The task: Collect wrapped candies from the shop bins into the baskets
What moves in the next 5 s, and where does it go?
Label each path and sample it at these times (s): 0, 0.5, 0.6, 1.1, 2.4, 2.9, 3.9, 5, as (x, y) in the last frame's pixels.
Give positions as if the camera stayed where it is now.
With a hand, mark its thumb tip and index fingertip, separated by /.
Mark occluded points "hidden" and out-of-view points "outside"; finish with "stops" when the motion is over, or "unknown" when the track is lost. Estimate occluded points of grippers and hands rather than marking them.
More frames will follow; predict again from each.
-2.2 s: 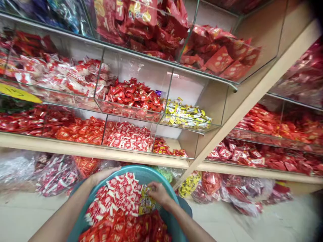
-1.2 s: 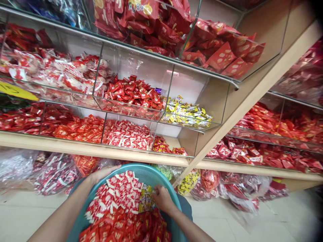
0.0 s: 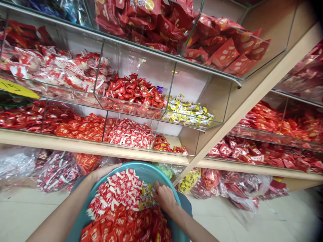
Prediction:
teal plastic basket: (127, 205) (129, 201) (128, 199) (129, 192) (131, 187) (132, 187) (129, 197) (128, 204)
yellow and white wrapped candy: hidden hidden hidden hidden (186, 102) (184, 104) (189, 95) (150, 189)
right hand: (158, 191)/(155, 187) (154, 179)/(152, 172) (160, 158)/(156, 152) (180, 108)/(181, 101) (181, 104)/(179, 106) (180, 106)/(183, 107) (191, 102)/(190, 99) (151, 193)/(151, 190)

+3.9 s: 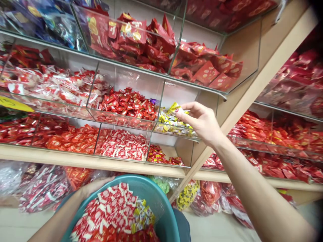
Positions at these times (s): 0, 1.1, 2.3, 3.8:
teal plastic basket: (120, 216) (119, 224) (118, 225) (124, 205)
yellow and white wrapped candy: (177, 109) (145, 206) hidden hidden
right hand: (178, 116)/(178, 112) (146, 211)/(146, 207) (149, 203)/(146, 202) (161, 116)/(165, 110)

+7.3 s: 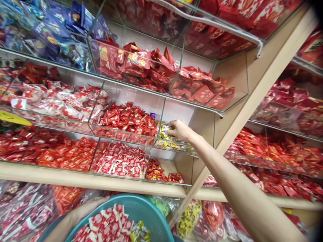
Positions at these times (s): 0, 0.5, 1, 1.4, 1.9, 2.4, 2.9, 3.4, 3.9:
teal plastic basket: hidden hidden (119, 227) (116, 237) outside outside outside outside outside
yellow and white wrapped candy: (166, 128) (173, 121) (169, 124) (174, 119) (154, 203) outside outside outside outside
right hand: (166, 132)/(167, 130) (173, 124)/(176, 127) (165, 130)/(171, 127) (169, 124)/(177, 124) (152, 214)/(155, 210) outside outside outside outside

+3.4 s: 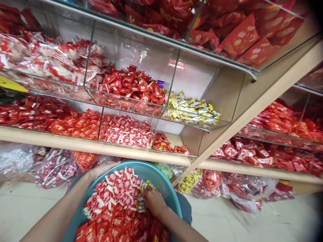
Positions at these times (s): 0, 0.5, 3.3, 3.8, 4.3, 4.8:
teal plastic basket: (124, 206) (124, 205) hidden hidden (130, 186) (130, 186)
right hand: (147, 196)/(144, 197) (146, 201)/(142, 198) (174, 102)/(181, 102) (174, 105)/(181, 104) (174, 103)/(177, 102) (176, 105)/(177, 101)

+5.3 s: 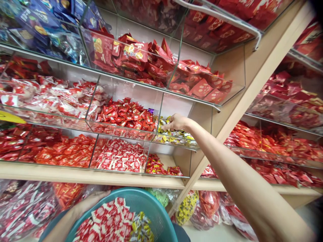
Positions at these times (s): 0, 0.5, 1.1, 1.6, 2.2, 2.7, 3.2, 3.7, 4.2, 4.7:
teal plastic basket: (121, 222) (121, 221) (121, 221) (121, 222) (120, 225) (117, 234) outside stops
yellow and white wrapped candy: hidden hidden hidden (165, 123) (167, 122) (177, 130) (147, 229) (144, 229) (142, 232) hidden
right hand: (161, 129)/(168, 128) (158, 125)/(167, 125) (163, 127)/(167, 127) (164, 129)/(167, 126) (165, 129)/(168, 126) (168, 139)/(170, 137) (153, 231)/(151, 227) outside/(146, 237) (144, 241)/(143, 229) outside/(151, 221)

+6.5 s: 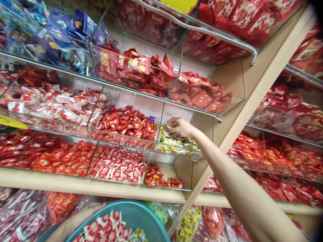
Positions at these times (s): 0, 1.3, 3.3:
right hand: (170, 131)/(167, 123) (168, 136)/(165, 130) (168, 130)/(166, 122)

